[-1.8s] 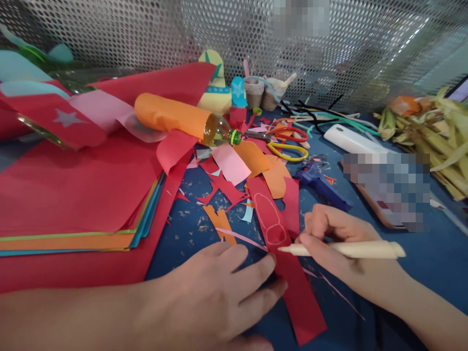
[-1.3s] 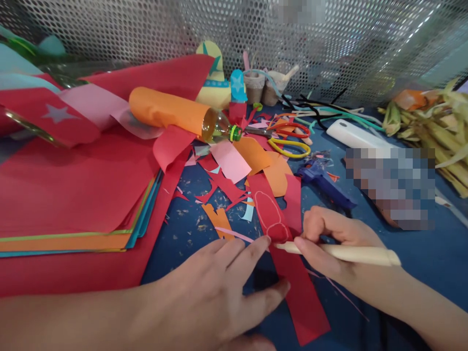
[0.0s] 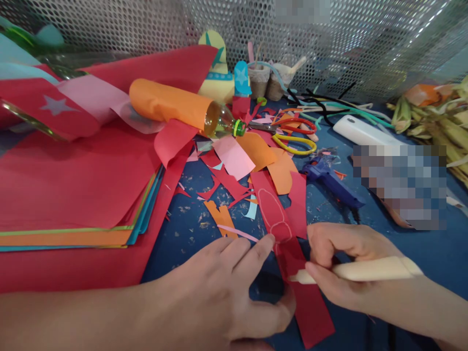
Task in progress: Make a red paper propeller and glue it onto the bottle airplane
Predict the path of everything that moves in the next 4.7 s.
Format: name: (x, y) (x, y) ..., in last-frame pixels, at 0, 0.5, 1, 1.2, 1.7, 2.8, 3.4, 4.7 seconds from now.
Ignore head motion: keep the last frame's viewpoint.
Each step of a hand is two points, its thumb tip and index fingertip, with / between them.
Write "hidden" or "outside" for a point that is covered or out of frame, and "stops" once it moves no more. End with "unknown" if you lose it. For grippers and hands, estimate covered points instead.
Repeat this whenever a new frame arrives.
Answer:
cream marker pen: (357, 271) (370, 246) (368, 251) (372, 256) (378, 270) (357, 271) (367, 284) (380, 285)
right hand: (306, 261)/(336, 274) (319, 225)/(350, 248) (314, 232)/(346, 254) (318, 240)/(355, 260) (327, 259)/(361, 273) (304, 265)/(333, 275) (327, 280)/(349, 288) (337, 281)/(362, 292)

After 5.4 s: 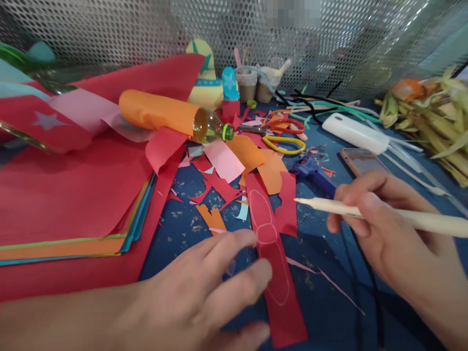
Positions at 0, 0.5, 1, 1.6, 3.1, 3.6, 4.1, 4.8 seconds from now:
red paper strip with propeller outline: (271, 250) (267, 254) (267, 254) (267, 254) (251, 279) (213, 198) (217, 188) (202, 201)
cream marker pen: (380, 214) (315, 261) (285, 265) (266, 273) (282, 169) stops
scissors with yellow and red handles: (266, 134) (266, 134) (266, 134) (266, 134) (266, 134) (266, 134) (266, 134) (313, 110)
left hand: (248, 305)/(269, 270) (223, 249)/(246, 237) (226, 260)/(251, 248) (229, 264)/(250, 243) (237, 256)/(259, 246) (221, 193)/(230, 181) (226, 196)/(227, 172) (218, 172)/(212, 174)
right hand: (354, 190)/(349, 213) (298, 258)/(299, 258) (281, 269)/(272, 267) (271, 266)/(259, 278) unknown

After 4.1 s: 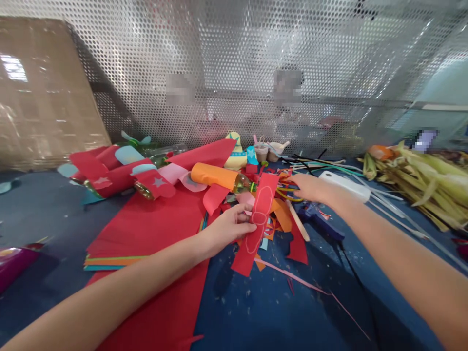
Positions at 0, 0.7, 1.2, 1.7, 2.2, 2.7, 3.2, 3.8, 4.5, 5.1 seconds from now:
red paper strip with propeller outline: (257, 222) (250, 229) (264, 205) (268, 211) (263, 206) (269, 209) (264, 201) stops
scissors with yellow and red handles: (280, 186) (308, 177) (305, 187) (300, 202) (292, 226) (293, 227) (294, 227) (293, 229) (292, 228) (291, 225)
left hand: (262, 227)/(259, 213) (259, 213)/(252, 214) (260, 182)/(253, 189) (262, 188)/(255, 196) (260, 190)/(254, 193) (265, 191)/(260, 189) (262, 189)/(258, 185) (263, 187)/(259, 184) (262, 188)/(259, 189) (265, 190)/(264, 189)
right hand: (286, 190)/(284, 184) (303, 178)/(308, 179) unknown

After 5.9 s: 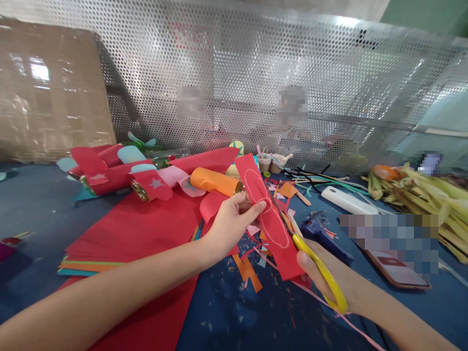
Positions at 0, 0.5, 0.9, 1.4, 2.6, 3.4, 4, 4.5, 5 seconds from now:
red paper strip with propeller outline: (267, 214) (267, 213) (267, 213) (267, 213) (255, 210) (256, 208) (257, 208) (263, 210) (274, 218)
left hand: (269, 202)/(268, 201) (270, 201)/(268, 204) (269, 201)/(267, 205) (269, 201)/(267, 203) (255, 189)/(256, 204) (258, 191)/(256, 201) (267, 195)/(264, 195) (269, 200)/(267, 202) (273, 205)/(271, 210)
right hand: (286, 250)/(288, 263) (286, 248)/(286, 260) (282, 250)/(289, 261) (286, 250)/(291, 263) (281, 253)/(300, 265) (289, 254)/(297, 263) (292, 253)/(298, 261) unknown

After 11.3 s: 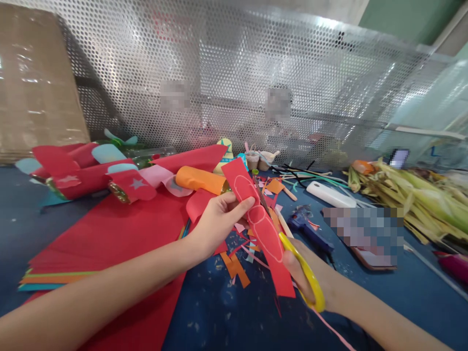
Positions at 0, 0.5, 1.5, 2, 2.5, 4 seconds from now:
red paper strip with propeller outline: (260, 221) (259, 220) (259, 222) (259, 223) (257, 223) (259, 232)

